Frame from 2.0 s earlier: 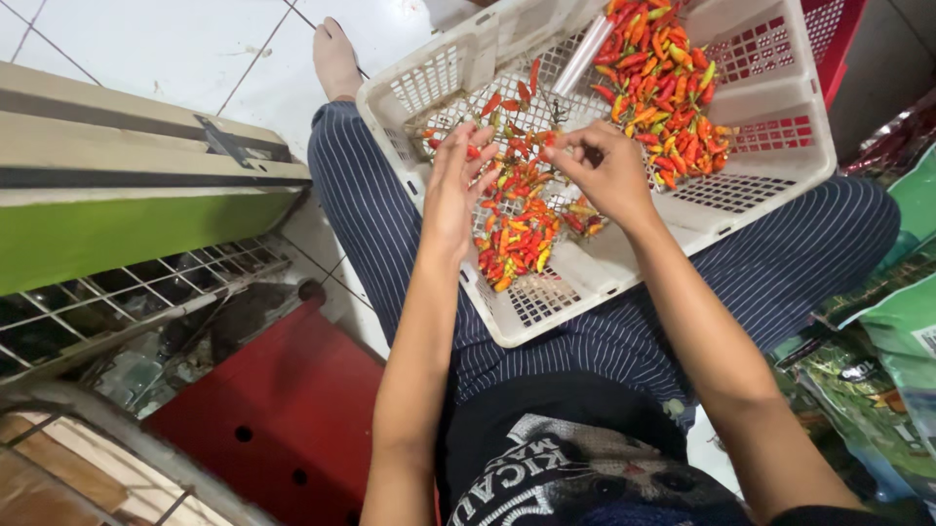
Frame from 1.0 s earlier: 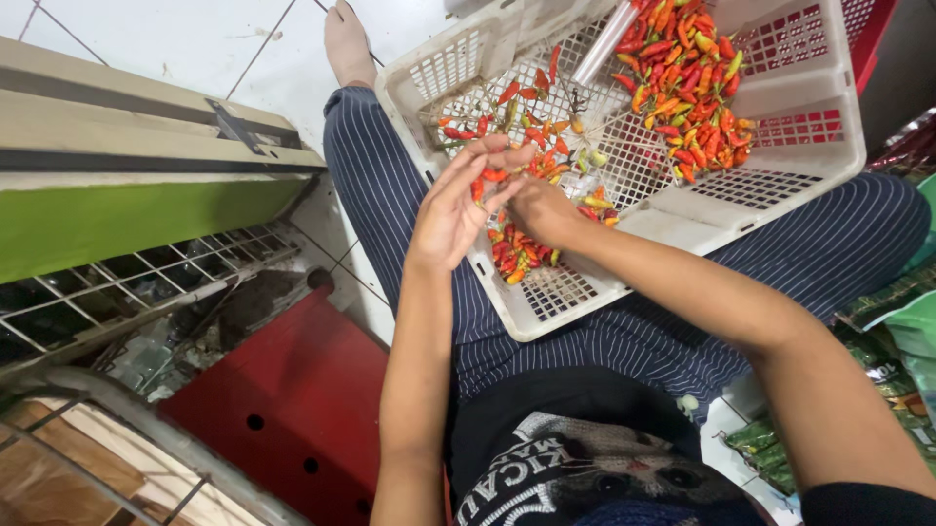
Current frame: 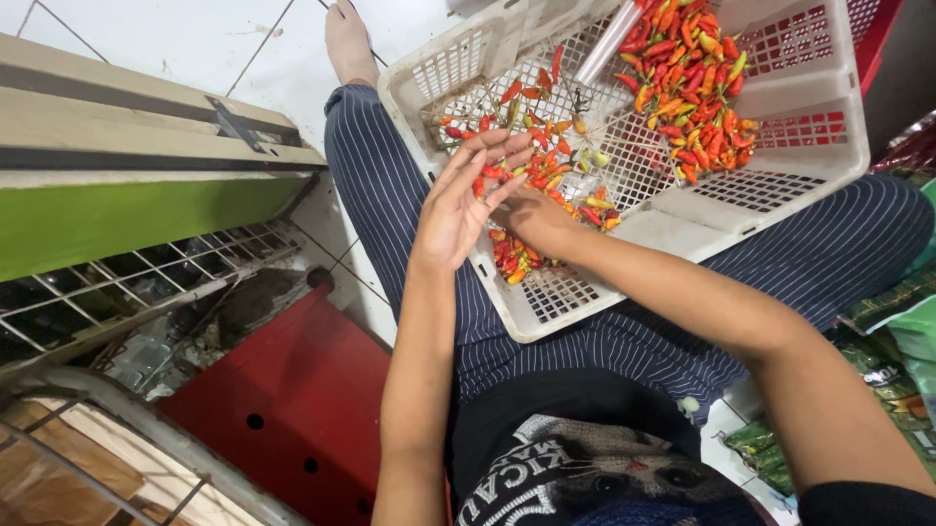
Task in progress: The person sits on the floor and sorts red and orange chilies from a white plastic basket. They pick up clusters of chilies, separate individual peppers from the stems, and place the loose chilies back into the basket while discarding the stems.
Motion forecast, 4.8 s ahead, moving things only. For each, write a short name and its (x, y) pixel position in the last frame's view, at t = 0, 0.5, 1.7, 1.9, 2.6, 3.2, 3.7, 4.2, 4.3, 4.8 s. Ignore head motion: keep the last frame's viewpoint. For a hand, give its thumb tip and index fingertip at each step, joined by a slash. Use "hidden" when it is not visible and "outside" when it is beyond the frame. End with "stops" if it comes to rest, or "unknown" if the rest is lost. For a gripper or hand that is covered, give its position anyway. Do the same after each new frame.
small bunch of red chilies: (487, 178) (485, 175) (632, 196) (637, 200) (714, 160) hidden hidden hidden hidden hidden
left hand: (478, 156)/(503, 134) (474, 155)/(501, 132) (605, 164)/(635, 162) (608, 165)/(635, 163) (720, 135)/(730, 117) (628, 156)/(645, 143) (538, 174)/(535, 136) (559, 183)/(552, 131) (555, 175)/(543, 123) (497, 143)/(512, 129)
right hand: (507, 229)/(494, 218) (514, 229)/(496, 213) (650, 213)/(660, 180) (654, 215)/(663, 186) (870, 174)/(862, 156) (811, 171)/(799, 157) (639, 171)/(624, 161) (634, 162)/(629, 152) (634, 160)/(628, 150) (595, 98)/(594, 87)

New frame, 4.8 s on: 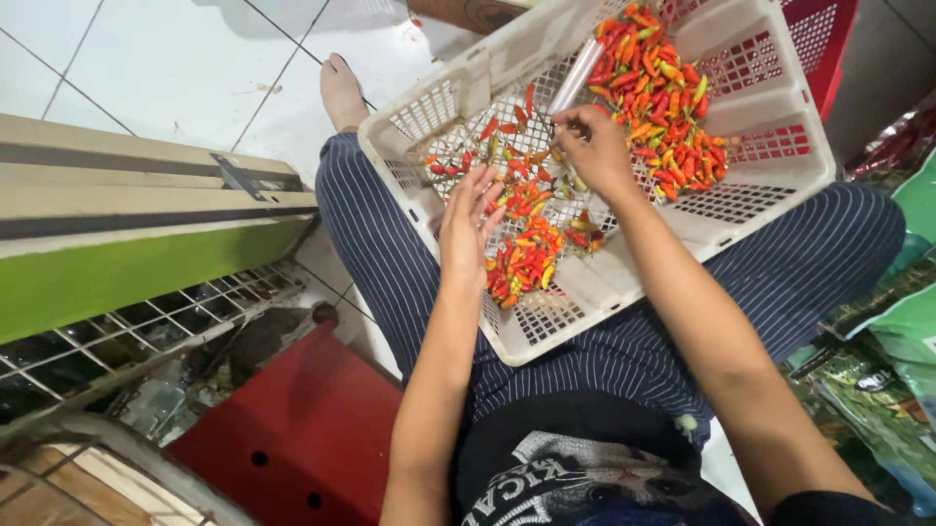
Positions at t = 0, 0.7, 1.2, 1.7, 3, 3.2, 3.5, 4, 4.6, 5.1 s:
small red-orange chili: hidden hidden hidden hidden hidden hidden hidden (550, 150) (579, 142) (505, 190)
left hand: (466, 183)/(481, 168) (492, 189)/(487, 160) (469, 182)/(477, 158) (449, 179)/(485, 160) (469, 179)/(474, 211) (465, 179)/(475, 204) (463, 181)/(479, 198) (457, 176)/(490, 165) (483, 182)/(510, 174) (482, 178)/(513, 167)
right hand: (558, 132)/(557, 123) (561, 155)/(560, 149) (547, 218)/(533, 200) (561, 167)/(568, 155) (571, 190)/(571, 180) (558, 200)/(556, 185) (542, 190)/(536, 174) (551, 163)/(555, 153) (579, 157)/(579, 144) (527, 198)/(523, 182)

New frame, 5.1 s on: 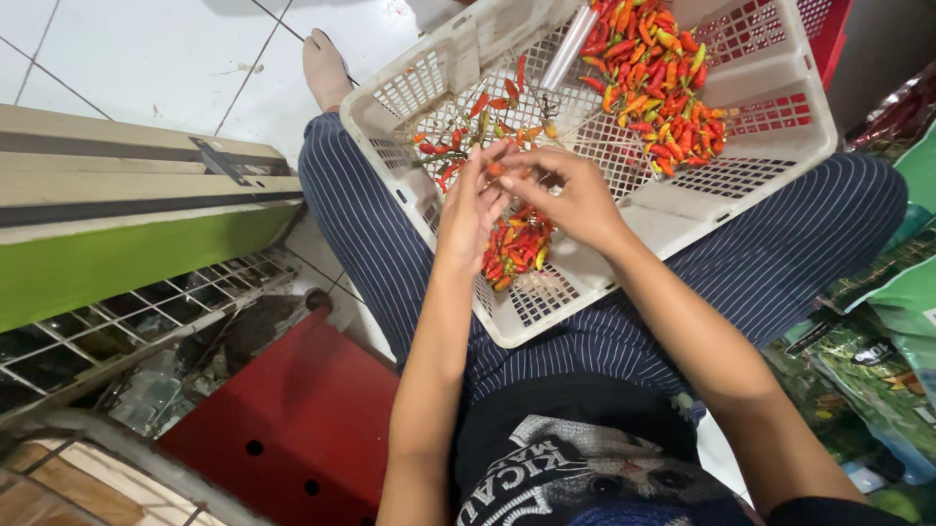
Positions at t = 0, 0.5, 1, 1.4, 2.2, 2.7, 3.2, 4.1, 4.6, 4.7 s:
small red-orange chili: (494, 169) (432, 199) (392, 197) (401, 194) hidden hidden hidden hidden hidden hidden
left hand: (470, 156)/(503, 145) (441, 194)/(456, 168) (382, 193)/(395, 163) (388, 191)/(404, 161) (512, 211)/(535, 171) (469, 195)/(487, 150) (384, 193)/(406, 149) (383, 184)/(406, 140) (410, 175)/(422, 153) (410, 175)/(422, 158)
right hand: (517, 177)/(513, 161) (571, 142)/(571, 139) (511, 178)/(508, 165) (450, 186)/(445, 165) (489, 137)/(477, 133) (512, 153)/(504, 146) (493, 148)/(482, 155) (469, 197)/(476, 182) (498, 163)/(501, 159) (496, 163)/(499, 159)

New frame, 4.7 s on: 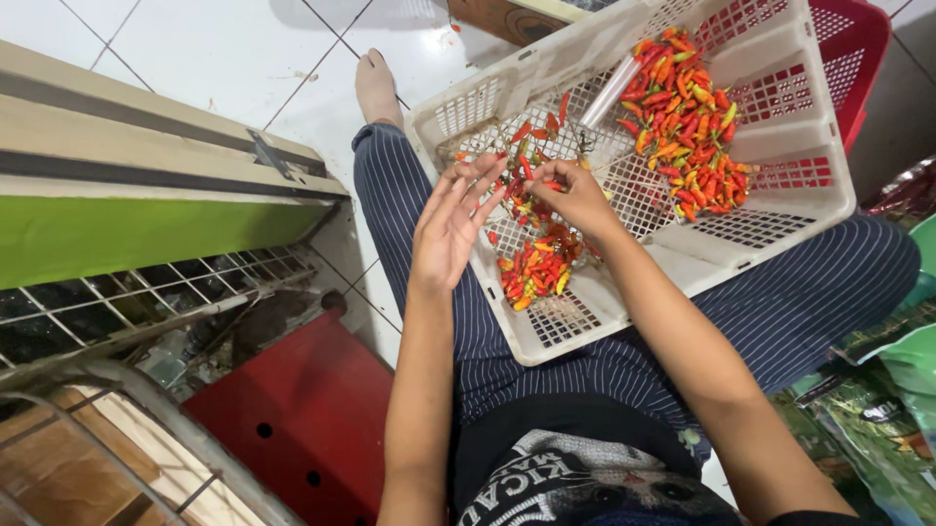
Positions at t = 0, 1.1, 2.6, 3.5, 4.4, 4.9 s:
red chili with stem: (526, 167) (532, 158) (531, 150) (496, 150) (503, 158) (462, 200)
left hand: (458, 184)/(471, 170) (459, 188)/(469, 152) (433, 179)/(462, 155) (438, 177)/(465, 149) (430, 173)/(465, 145) (445, 179)/(467, 147)
right hand: (530, 186)/(533, 183) (537, 177)/(535, 170) (537, 170)/(535, 163) (511, 175)/(506, 162) (512, 182)/(508, 164) (486, 187)/(483, 170)

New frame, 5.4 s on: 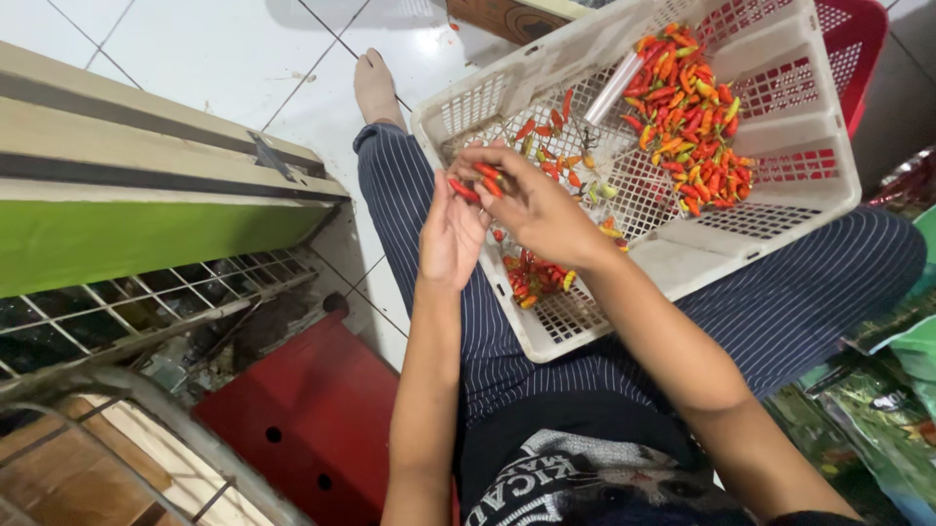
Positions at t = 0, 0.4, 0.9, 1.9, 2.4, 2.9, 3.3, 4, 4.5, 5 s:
red chili with stem: (462, 190) (451, 211) (450, 232) (435, 223) (438, 222) (446, 221) (466, 218) (480, 217) stops
small bunch of orange chilies: hidden hidden hidden hidden (542, 147) (602, 172) (655, 194) (608, 205) (576, 212) (562, 226)
left hand: (437, 176)/(477, 151) (433, 189)/(461, 177) (437, 204)/(447, 227) (409, 196)/(430, 216) (411, 193)/(429, 221) (420, 193)/(437, 217) (447, 194)/(466, 208) (468, 196)/(481, 203) stops
right hand: (482, 203)/(463, 155) (533, 180)/(523, 142) (495, 225)/(486, 203) (482, 196)/(483, 186) (513, 147)/(518, 145) (565, 139)/(558, 137) (628, 196)/(625, 186) (553, 257)/(548, 240) (555, 223)/(550, 210) (544, 266)/(535, 252)

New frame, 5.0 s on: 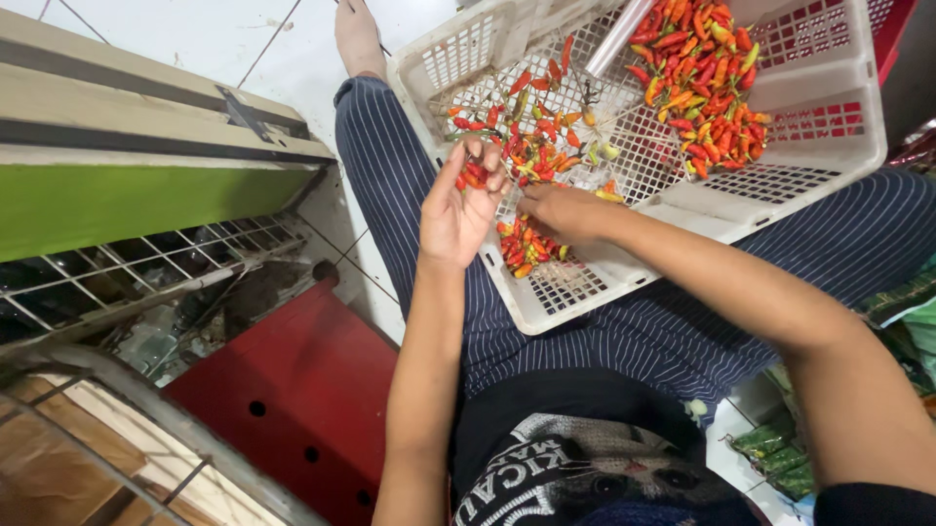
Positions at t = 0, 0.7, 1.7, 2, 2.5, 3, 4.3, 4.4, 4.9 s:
red chili with stem: (471, 177) (470, 175) (481, 175) (541, 181) hidden hidden hidden hidden hidden
small bunch of orange chilies: (558, 186) (539, 206) (574, 139) (702, 135) hidden hidden hidden hidden hidden
left hand: (456, 153)/(471, 157) (455, 149)/(472, 155) (466, 148)/(485, 152) (538, 152)/(556, 155) (706, 76)/(704, 84) (532, 175)/(554, 165) (470, 192)/(497, 176) (482, 189)/(512, 170) (481, 187)/(511, 163)
right hand: (539, 231)/(530, 216) (539, 222)/(531, 209) (591, 133)/(568, 130) (754, 92)/(706, 90) (836, 120)/(801, 110) (683, 143)/(679, 144) (574, 207)/(587, 204) (572, 217)/(585, 208) (567, 212)/(570, 201)

